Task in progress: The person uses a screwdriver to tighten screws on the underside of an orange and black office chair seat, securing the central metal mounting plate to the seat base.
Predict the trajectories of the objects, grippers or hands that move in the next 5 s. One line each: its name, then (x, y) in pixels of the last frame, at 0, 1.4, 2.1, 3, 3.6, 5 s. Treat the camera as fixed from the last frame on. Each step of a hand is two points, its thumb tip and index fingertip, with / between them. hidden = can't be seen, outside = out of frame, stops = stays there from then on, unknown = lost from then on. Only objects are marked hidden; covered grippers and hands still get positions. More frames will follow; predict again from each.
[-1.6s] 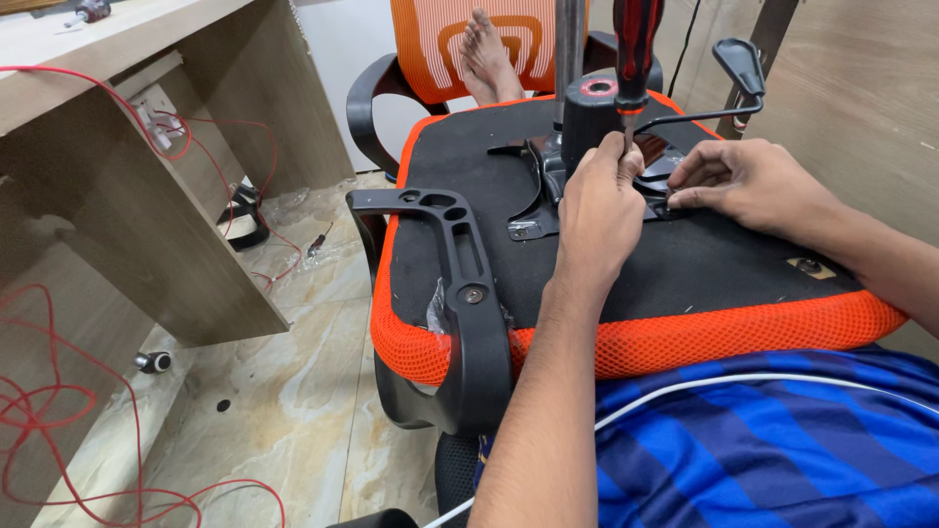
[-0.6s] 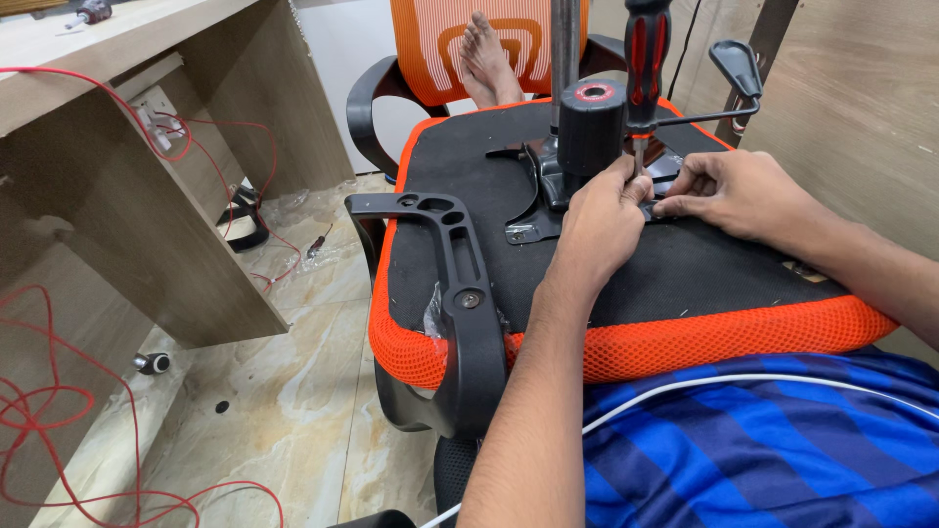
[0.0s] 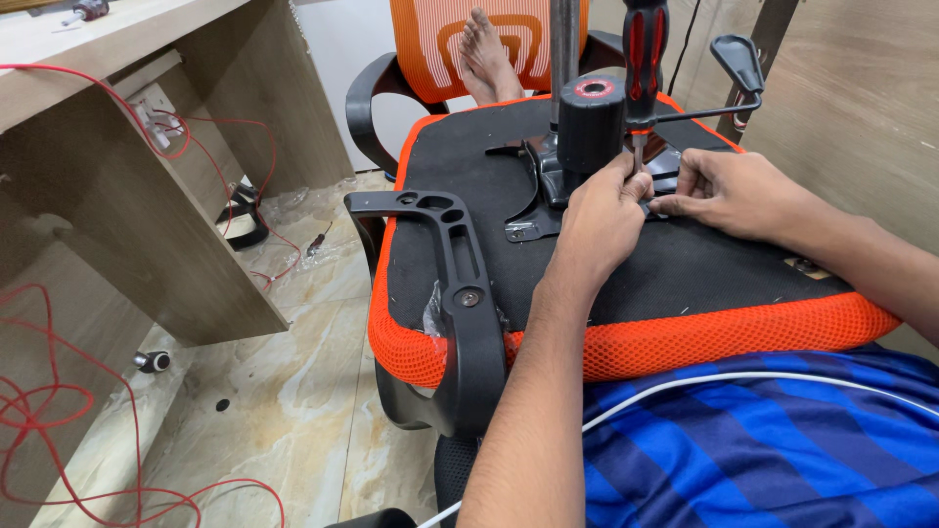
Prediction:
red and black screwdriver: (641, 97) (643, 95) (650, 92) (727, 62) (718, 70) (685, 78)
left hand: (641, 174)/(647, 178) (644, 173)/(647, 174) (646, 167)/(650, 179) (541, 113)/(592, 119) (665, 158)/(664, 165) (690, 176)/(671, 177)
right hand: (658, 210)/(695, 201) (665, 210)/(692, 200) (690, 156)/(684, 158) (748, 34)/(720, 50) (740, 48)/(715, 63) (688, 80)/(675, 75)

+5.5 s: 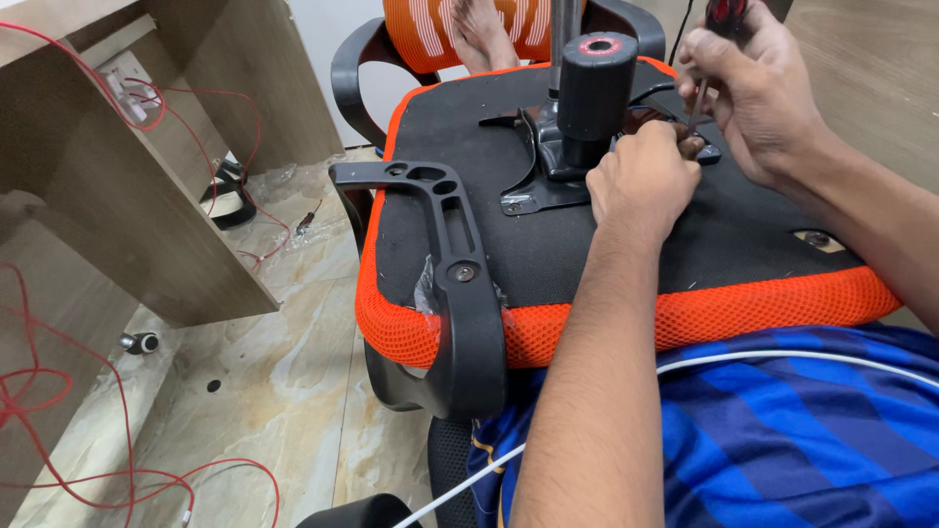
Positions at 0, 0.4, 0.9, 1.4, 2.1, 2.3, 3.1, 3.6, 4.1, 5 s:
red and black screwdriver: (717, 35) (687, 41) (693, 41) (714, 36) (714, 38) (714, 41) (720, 35) (716, 35) (721, 37) (715, 23)
right hand: (705, 34)/(701, 27) (696, 47)/(676, 48) (711, 35)/(683, 39) (739, 26)/(704, 27) (701, 48)/(708, 26) (697, 47)/(700, 38) (721, 35)/(710, 33) (708, 40)/(705, 31) stops

